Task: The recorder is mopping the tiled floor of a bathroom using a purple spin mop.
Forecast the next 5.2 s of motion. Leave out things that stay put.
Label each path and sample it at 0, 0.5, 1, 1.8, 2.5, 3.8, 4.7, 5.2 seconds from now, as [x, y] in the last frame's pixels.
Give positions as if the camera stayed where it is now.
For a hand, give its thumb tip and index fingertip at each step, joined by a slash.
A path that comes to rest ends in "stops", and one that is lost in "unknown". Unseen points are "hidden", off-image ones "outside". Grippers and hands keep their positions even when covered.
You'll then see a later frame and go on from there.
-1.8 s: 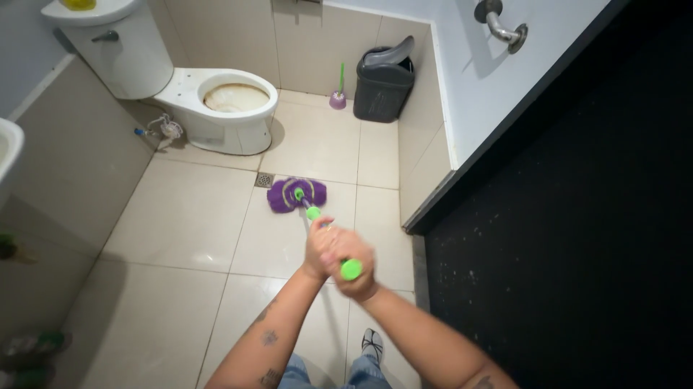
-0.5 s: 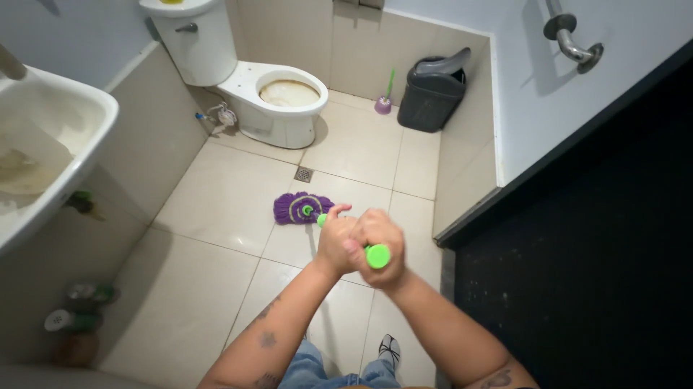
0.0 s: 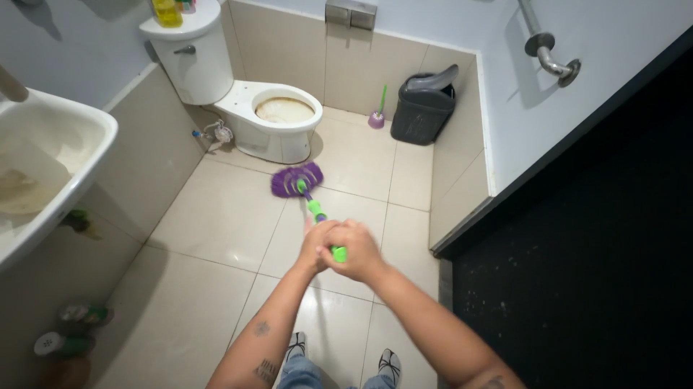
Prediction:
purple spin mop with green handle: [311, 202] [336, 213] [344, 220] [358, 223] [368, 220] [430, 207] [456, 190] [437, 218]
left hand: [345, 239]/[344, 230] [366, 252]/[365, 246] [394, 236]/[390, 233] [400, 231]/[393, 230] [426, 218]/[420, 208] [414, 272]/[404, 233] [432, 268]/[420, 225] [452, 273]/[460, 261]
right hand: [320, 251]/[329, 249] [338, 260]/[349, 264] [353, 234]/[371, 239] [377, 253]/[388, 250] [393, 208]/[405, 219] [416, 254]/[421, 255] [446, 221]/[455, 220] [439, 265]/[448, 269]

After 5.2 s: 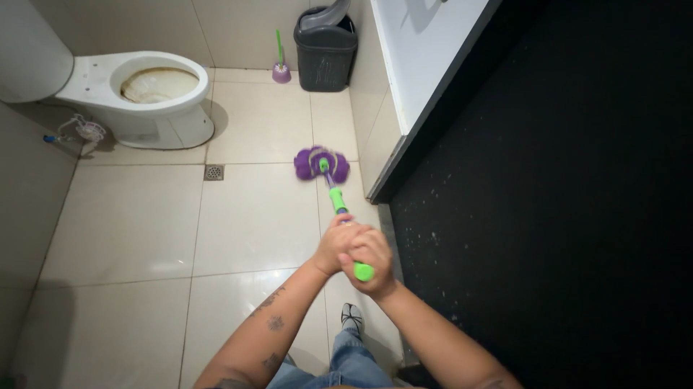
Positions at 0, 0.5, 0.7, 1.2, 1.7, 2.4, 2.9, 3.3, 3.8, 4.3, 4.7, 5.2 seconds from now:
purple spin mop with green handle: [335, 194] [321, 199] [315, 198] [284, 206] [289, 182] [261, 198] [244, 241] [248, 206] [218, 225] [219, 233] [257, 209] [274, 227]
left hand: [367, 246]/[372, 231] [372, 238]/[366, 232] [350, 246]/[351, 244] [335, 225]/[329, 205] [314, 225]/[313, 207] [292, 232]/[294, 225] [308, 259]/[300, 254] [285, 242]/[286, 236] [264, 251]/[260, 254] [282, 235]/[277, 237] [288, 263]/[289, 250] [315, 247]/[311, 250]
right hand: [340, 253]/[350, 256] [333, 279]/[352, 263] [319, 286]/[336, 281] [308, 246]/[317, 250] [293, 229]/[297, 222] [272, 247]/[274, 247] [277, 307]/[283, 309] [256, 261]/[262, 257] [219, 293]/[235, 297] [227, 269]/[245, 275] [263, 286]/[273, 286] [261, 295]/[284, 295]

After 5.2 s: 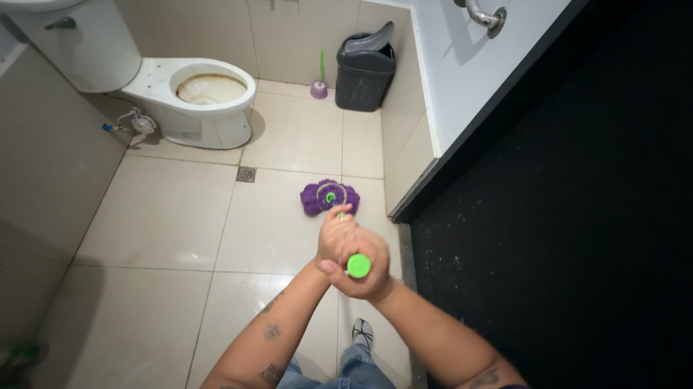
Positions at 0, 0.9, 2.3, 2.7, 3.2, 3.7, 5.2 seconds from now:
purple spin mop with green handle: [335, 207] [377, 196] [400, 194] [405, 164] [480, 226] [532, 265] [426, 174]
left hand: [362, 232]/[358, 236] [383, 245]/[379, 222] [438, 257]/[445, 246] [436, 213]/[446, 202] [559, 296]/[569, 288] [622, 357]/[632, 349] [458, 244]/[469, 218]
right hand: [326, 259]/[345, 262] [371, 246]/[380, 252] [430, 258]/[432, 258] [420, 201]/[422, 204] [657, 319]/[632, 312] outside [450, 236]/[460, 239]

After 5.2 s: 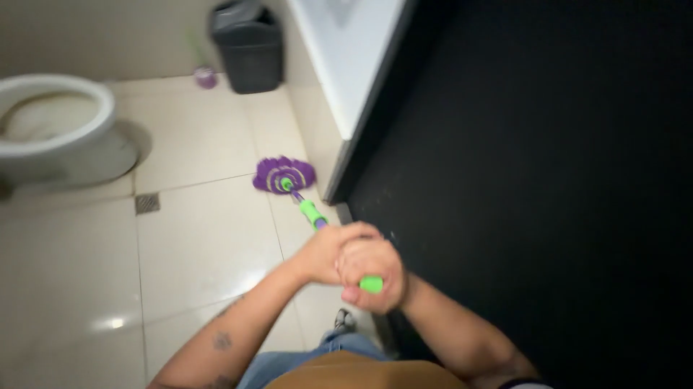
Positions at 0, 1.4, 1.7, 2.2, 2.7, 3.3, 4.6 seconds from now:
purple spin mop with green handle: [309, 211] [273, 256] [271, 236] [267, 275] [262, 324] [278, 314] [233, 298]
left hand: [366, 276]/[374, 241] [340, 279]/[333, 271] [305, 285]/[301, 275] [327, 314]/[324, 287] [342, 325]/[334, 312] [360, 320]/[350, 309] [328, 325]/[316, 318]
right hand: [342, 288]/[354, 288] [303, 320]/[317, 326] [277, 333]/[287, 324] [294, 356]/[304, 361] outside outside outside

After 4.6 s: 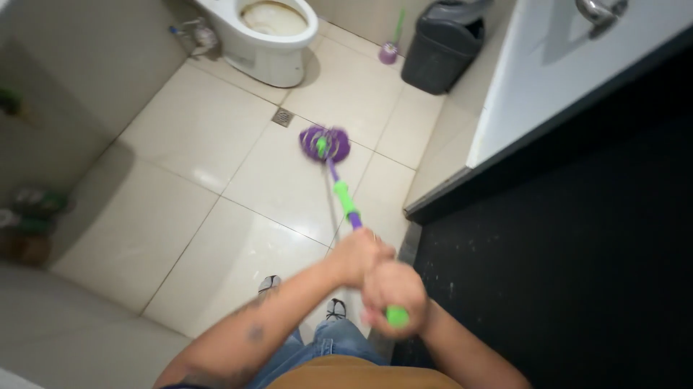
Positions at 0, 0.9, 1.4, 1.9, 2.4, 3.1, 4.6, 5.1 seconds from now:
purple spin mop with green handle: [343, 197] [287, 219] [233, 232] [222, 168] [225, 170] [224, 197] [189, 214] [144, 265]
left hand: [382, 276]/[377, 264] [337, 271]/[334, 266] [319, 264]/[307, 266] [281, 214]/[275, 206] [274, 214]/[272, 207] [284, 234]/[281, 230] [264, 260]/[254, 252] [243, 286]/[233, 285]
right hand: [363, 306]/[380, 310] [311, 307]/[324, 308] [275, 341]/[292, 332] [252, 226]/[255, 228] [244, 235]/[249, 232] [260, 269]/[257, 269] [218, 306]/[231, 302] [208, 348]/[219, 346]

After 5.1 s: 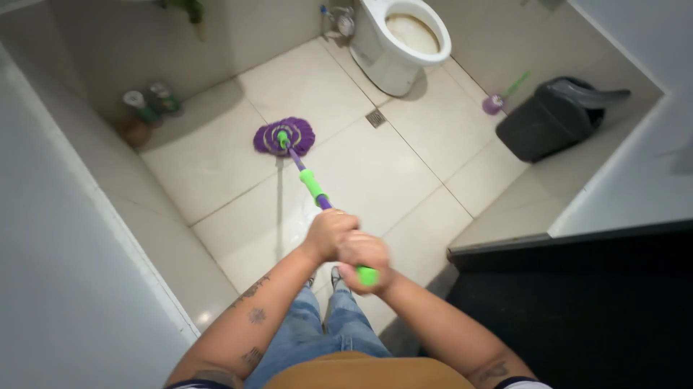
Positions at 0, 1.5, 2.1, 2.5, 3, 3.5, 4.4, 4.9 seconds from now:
purple spin mop with green handle: [311, 183] [423, 135] [434, 173] [486, 151] [487, 209] [502, 183] [468, 231] [472, 142]
left hand: [357, 238]/[350, 233] [414, 204]/[415, 175] [433, 247]/[435, 222] [437, 222]/[442, 183] [479, 280]/[484, 274] [478, 237]/[487, 206] [439, 303]/[440, 292] [468, 214]/[464, 205]
right hand: [341, 264]/[350, 267] [409, 185]/[413, 190] [419, 240]/[431, 245] [475, 190]/[476, 193] [474, 277]/[477, 287] [481, 211]/[485, 216] [434, 329]/[450, 323] [471, 216]/[471, 213]

